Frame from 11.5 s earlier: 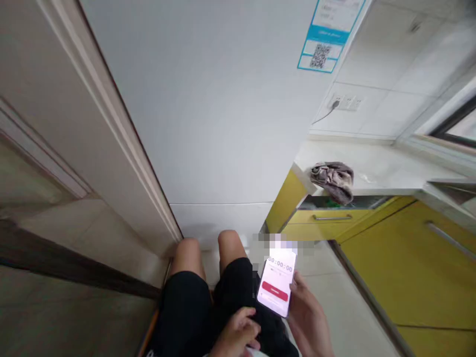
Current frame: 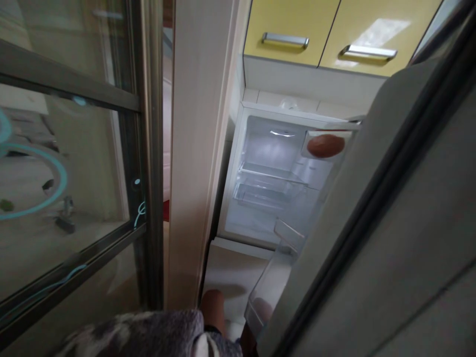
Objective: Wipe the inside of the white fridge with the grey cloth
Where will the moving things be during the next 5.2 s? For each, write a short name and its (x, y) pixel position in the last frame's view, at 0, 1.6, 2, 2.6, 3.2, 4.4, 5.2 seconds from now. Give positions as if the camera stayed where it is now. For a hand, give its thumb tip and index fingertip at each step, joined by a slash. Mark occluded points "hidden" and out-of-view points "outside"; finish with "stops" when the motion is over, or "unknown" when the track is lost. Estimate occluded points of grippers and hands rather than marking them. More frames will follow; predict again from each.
grey cloth: hidden (321, 301) (324, 300) (331, 298) (361, 304) (359, 241) (334, 263)

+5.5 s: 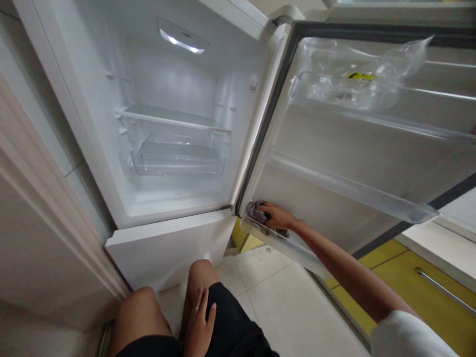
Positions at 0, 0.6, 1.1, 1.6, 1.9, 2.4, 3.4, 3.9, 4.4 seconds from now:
grey cloth: (260, 213) (261, 225) (304, 246) (307, 229) (316, 200) (247, 198) (243, 217) (241, 225) (257, 235)
left hand: (210, 304)/(205, 289) (210, 305)/(205, 289) (209, 303)/(203, 288) (208, 304)/(204, 290) (207, 304)/(203, 290) (200, 304)/(199, 296) (197, 306)/(194, 305) stops
right hand: (265, 224)/(254, 211) (265, 227)/(255, 227) (307, 253)/(291, 248) (317, 236)/(306, 221) (324, 212)/(320, 197) (249, 210)/(241, 201) unknown

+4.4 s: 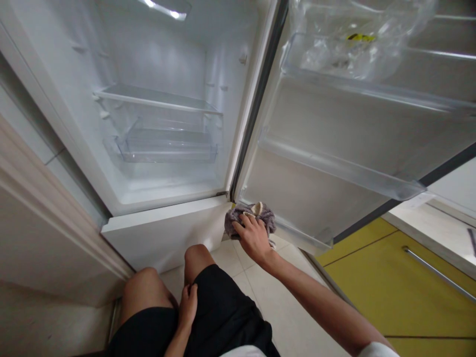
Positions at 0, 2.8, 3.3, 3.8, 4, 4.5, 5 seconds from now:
grey cloth: (250, 219) hidden hidden (326, 266) (351, 255) (300, 190) (255, 174)

